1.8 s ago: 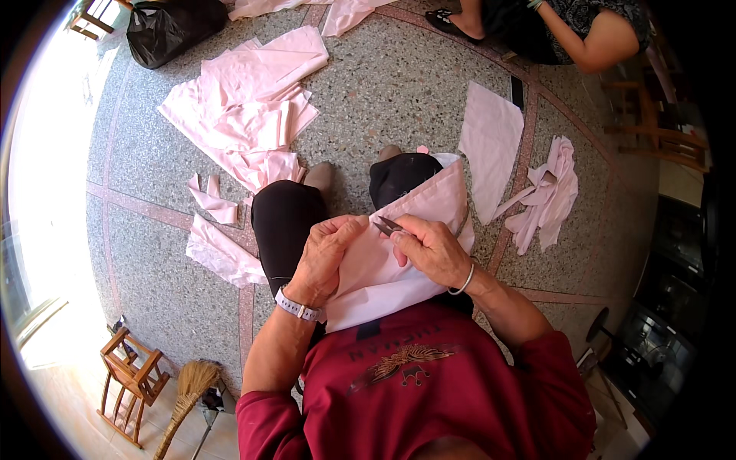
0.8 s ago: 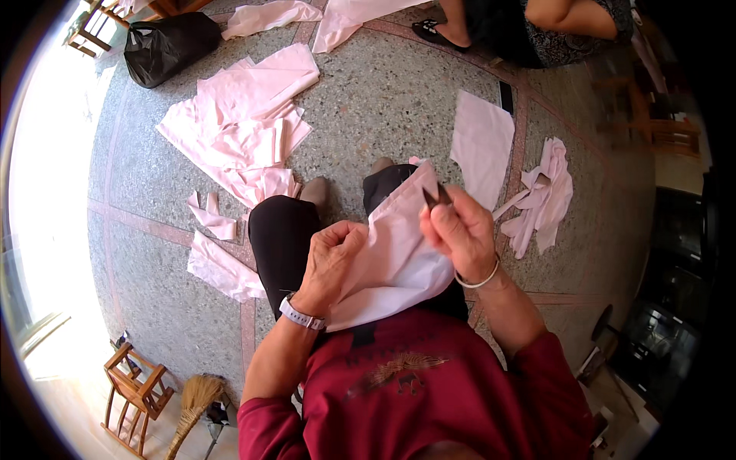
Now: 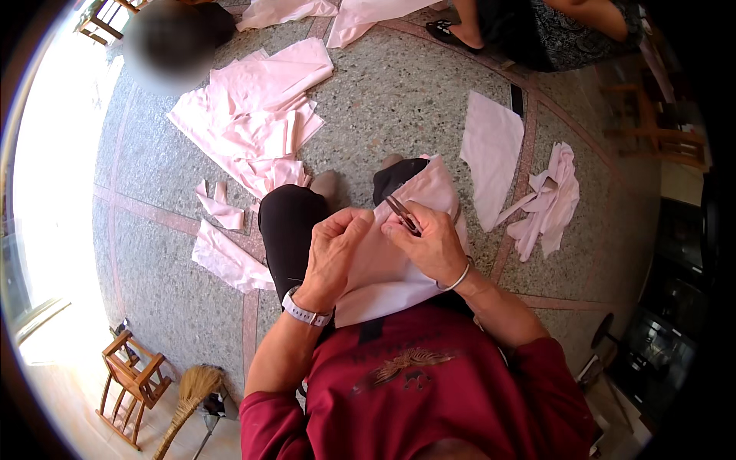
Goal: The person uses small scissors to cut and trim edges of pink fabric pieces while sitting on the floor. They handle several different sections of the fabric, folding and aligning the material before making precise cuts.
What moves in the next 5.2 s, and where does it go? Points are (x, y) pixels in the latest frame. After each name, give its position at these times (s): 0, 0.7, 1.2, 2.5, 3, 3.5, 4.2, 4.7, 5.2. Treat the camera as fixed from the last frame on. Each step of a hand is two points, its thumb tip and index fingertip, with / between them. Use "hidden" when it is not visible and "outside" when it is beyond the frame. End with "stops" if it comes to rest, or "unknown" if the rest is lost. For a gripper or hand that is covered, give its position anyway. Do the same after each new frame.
small metal thread snips: (404, 216) (414, 185) (427, 169) hidden (466, 194) (398, 228) stops
long seamed pink fabric piece: (391, 259) (395, 266) (408, 264) (410, 250) (426, 255) (414, 254) (403, 258) stops
left hand: (367, 215)/(377, 225) (390, 224)/(390, 230) (395, 224)/(391, 227) (367, 233)/(364, 217) (386, 227)/(384, 235) (370, 225)/(378, 225) stops
right hand: (387, 229)/(399, 228) (403, 197)/(407, 203) (413, 181)/(417, 190) (410, 204)/(411, 199) (462, 202)/(466, 202) (400, 240)/(392, 239) (400, 243)/(389, 245) stops

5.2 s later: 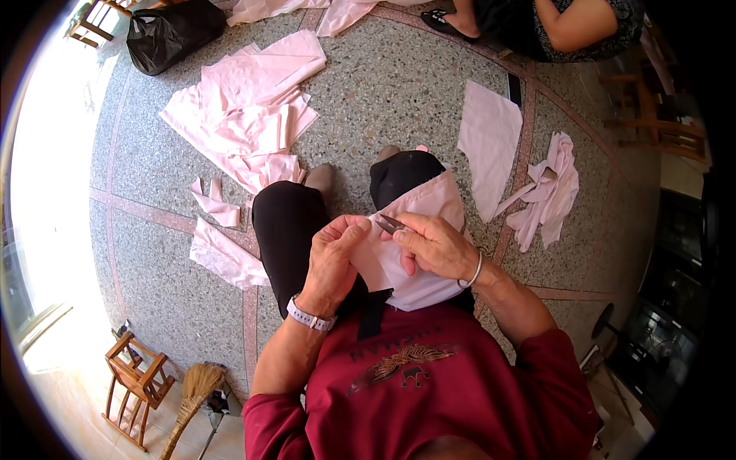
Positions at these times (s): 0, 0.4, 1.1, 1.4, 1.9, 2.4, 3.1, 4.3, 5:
small metal thread snips: (392, 225) (390, 224) (395, 226) (394, 223) (396, 225) (395, 223) (393, 223) (397, 218) (412, 215)
right hand: (398, 234)/(389, 242) (397, 233)/(390, 240) (401, 234)/(388, 237) (399, 233)/(388, 239) (401, 234)/(391, 240) (401, 231)/(390, 239) (399, 230)/(389, 239) (381, 225)/(388, 211) (385, 236)/(407, 210)

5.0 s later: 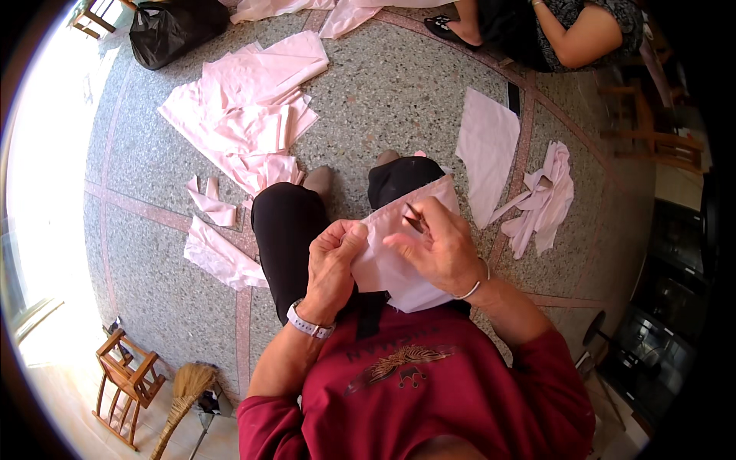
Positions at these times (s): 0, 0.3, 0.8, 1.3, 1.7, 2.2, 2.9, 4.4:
small metal thread snips: (416, 221) (391, 231) (398, 247) (393, 232) (390, 233) (391, 231) (405, 226) (381, 229)
long seamed pink fabric piece: (400, 255) (404, 257) (410, 237) (408, 249) (406, 248) (405, 249) (401, 260) (401, 260)
left hand: (360, 227)/(367, 233) (364, 227)/(369, 233) (358, 225)/(370, 228) (365, 230)/(373, 232) (363, 232)/(372, 233) (363, 233)/(373, 234) (373, 227)/(381, 228) (356, 232)/(367, 233)
right hand: (389, 241)/(411, 216) (383, 239)/(389, 225) (387, 257)/(379, 235) (401, 240)/(400, 246) (400, 241)/(399, 245) (399, 239)/(400, 245) (410, 226)/(399, 241) (384, 238)/(393, 227)

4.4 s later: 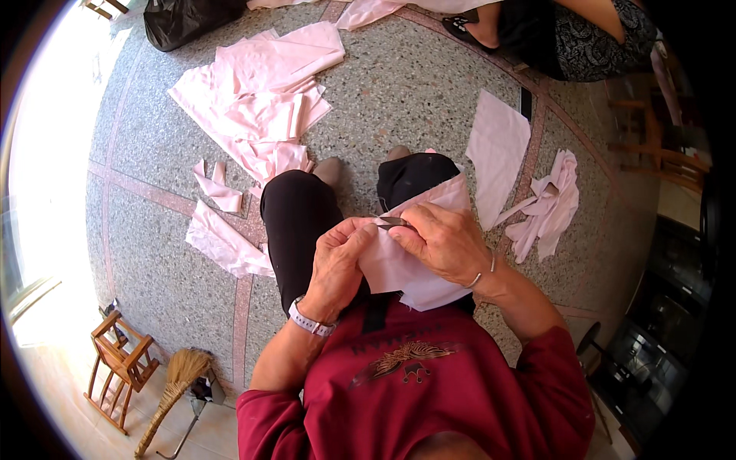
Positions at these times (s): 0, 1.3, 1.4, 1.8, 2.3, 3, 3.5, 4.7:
small metal thread snips: (394, 223) (439, 198) (442, 199) (549, 183) (531, 258) (501, 199) (485, 173) (587, 222)
long seamed pink fabric piece: (412, 255) (419, 248) (419, 248) (457, 223) (425, 218) (368, 217) (390, 210) (453, 222)
left hand: (368, 225)/(379, 227) (369, 221)/(378, 224) (368, 221)/(375, 223) (355, 217)/(360, 220) (278, 227)/(283, 232) (225, 259)/(230, 263) (211, 270)/(216, 277) (451, 161)/(441, 161)
right hand: (397, 232)/(405, 221) (428, 203)/(433, 203) (431, 201)/(435, 201) (537, 174)/(533, 176) (519, 269)/(517, 270) (414, 221)/(407, 213) (467, 175)/(470, 175) (570, 221)/(572, 218)

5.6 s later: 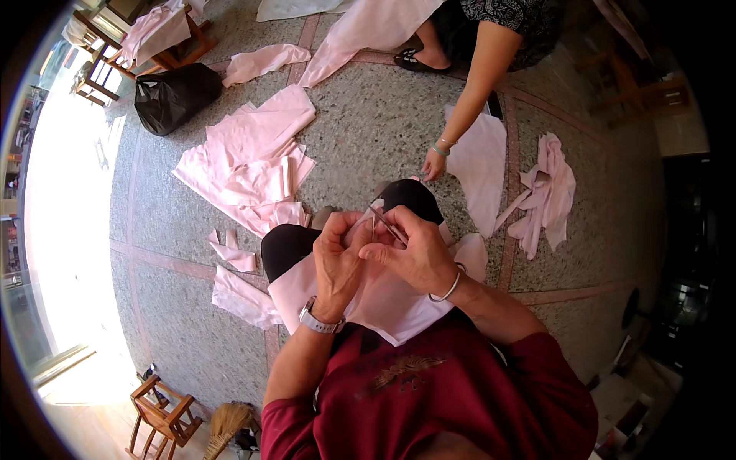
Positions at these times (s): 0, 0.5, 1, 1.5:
small metal thread snips: (391, 227) (379, 226) (406, 206) (422, 202)
long seamed pink fabric piece: (379, 287) (377, 289) (384, 277) (387, 272)
left hand: (370, 224)/(371, 220) (361, 227)/(361, 224) (365, 232)/(365, 233) (375, 238)/(375, 236)
right hand: (361, 252)/(380, 228) (364, 249)/(372, 241) (396, 218)/(397, 219) (412, 212)/(412, 211)

